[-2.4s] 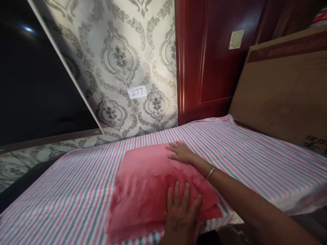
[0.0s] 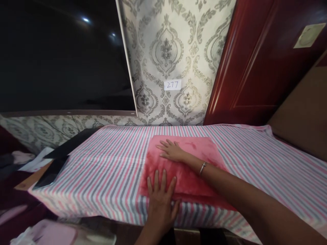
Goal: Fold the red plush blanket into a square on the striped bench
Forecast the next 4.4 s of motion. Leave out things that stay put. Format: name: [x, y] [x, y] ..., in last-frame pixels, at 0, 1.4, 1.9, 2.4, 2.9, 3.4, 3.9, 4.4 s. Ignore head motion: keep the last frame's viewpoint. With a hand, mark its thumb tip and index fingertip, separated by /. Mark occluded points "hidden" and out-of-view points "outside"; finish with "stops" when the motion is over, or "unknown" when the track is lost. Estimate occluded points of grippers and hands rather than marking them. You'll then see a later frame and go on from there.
left hand: [175, 196]/[175, 177] [166, 196]/[162, 179] [164, 196]/[162, 179] [163, 193]/[161, 177] [166, 183]/[168, 168] [191, 152]/[195, 145] [190, 153]/[194, 147] [204, 152]/[211, 148]
right hand: [159, 155]/[156, 146] [149, 163]/[144, 157] [151, 143]/[151, 140] [161, 142]/[159, 134] [207, 169]/[199, 156] [187, 180]/[181, 166] [196, 215]/[186, 187] [203, 178]/[196, 163]

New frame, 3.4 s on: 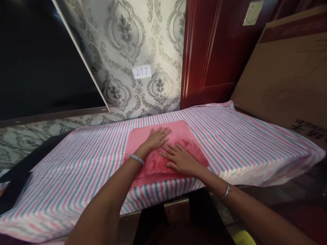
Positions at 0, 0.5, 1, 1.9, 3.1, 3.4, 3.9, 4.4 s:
left hand: [167, 138]/[171, 131] [167, 140]/[170, 133] [179, 135]/[184, 131] [176, 137]/[181, 131] [147, 143]/[152, 137] [139, 144]/[143, 137] [139, 145]/[143, 139] [151, 137]/[155, 131]
right hand: [164, 165]/[159, 153] [175, 191]/[164, 170] [178, 158]/[171, 147] [181, 175]/[173, 158] [147, 183]/[138, 169] [131, 175]/[125, 163] [135, 205]/[123, 189] [156, 165]/[149, 154]

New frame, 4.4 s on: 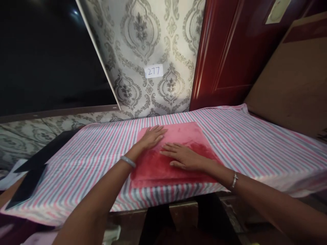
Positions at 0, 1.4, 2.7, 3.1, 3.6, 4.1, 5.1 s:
left hand: [162, 137]/[165, 131] [190, 140]/[195, 134] [150, 157]/[153, 148] [155, 178]/[158, 163] [163, 174]/[164, 159] [170, 180]/[166, 163] [157, 170]/[152, 157]
right hand: [168, 166]/[160, 154] [188, 166]/[180, 153] [191, 166]/[182, 154] [197, 180]/[188, 162] [194, 166]/[184, 153] [163, 160]/[157, 151] [163, 160]/[158, 151]

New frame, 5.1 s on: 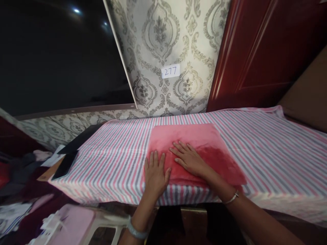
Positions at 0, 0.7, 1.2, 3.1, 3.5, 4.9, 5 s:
left hand: [168, 167]/[164, 155] [162, 167]/[160, 156] [196, 160]/[196, 149] [148, 185]/[154, 164] [148, 184]/[152, 164] [147, 172]/[151, 159] [147, 172]/[151, 159]
right hand: [175, 159]/[170, 149] [187, 189]/[176, 173] [201, 161]/[198, 149] unknown

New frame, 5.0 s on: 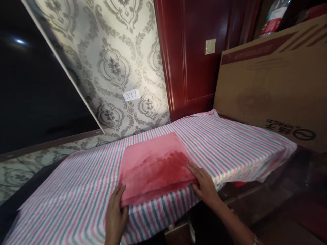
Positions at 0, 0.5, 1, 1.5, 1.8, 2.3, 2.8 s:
red plush blanket: [155, 167] [153, 166] [142, 142] [153, 163] [155, 164] [156, 168] [156, 168]
left hand: [123, 203]/[125, 186] [121, 201]/[122, 188] [98, 146]/[97, 142] [119, 139]/[116, 141] [123, 142]/[122, 146] [140, 148]/[137, 145] unknown
right hand: [195, 182]/[187, 164] [195, 177]/[188, 163] [187, 117]/[186, 107] [170, 121]/[172, 124] [170, 124]/[171, 129] [161, 138]/[163, 134] [163, 141]/[164, 137]

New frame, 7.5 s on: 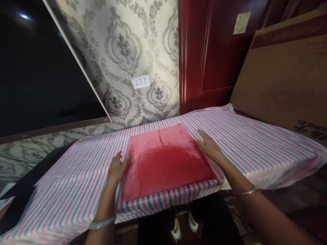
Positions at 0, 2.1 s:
left hand: [128, 155]/[123, 151] [131, 158]/[134, 158]
right hand: [192, 140]/[194, 130] [198, 144]/[190, 144]

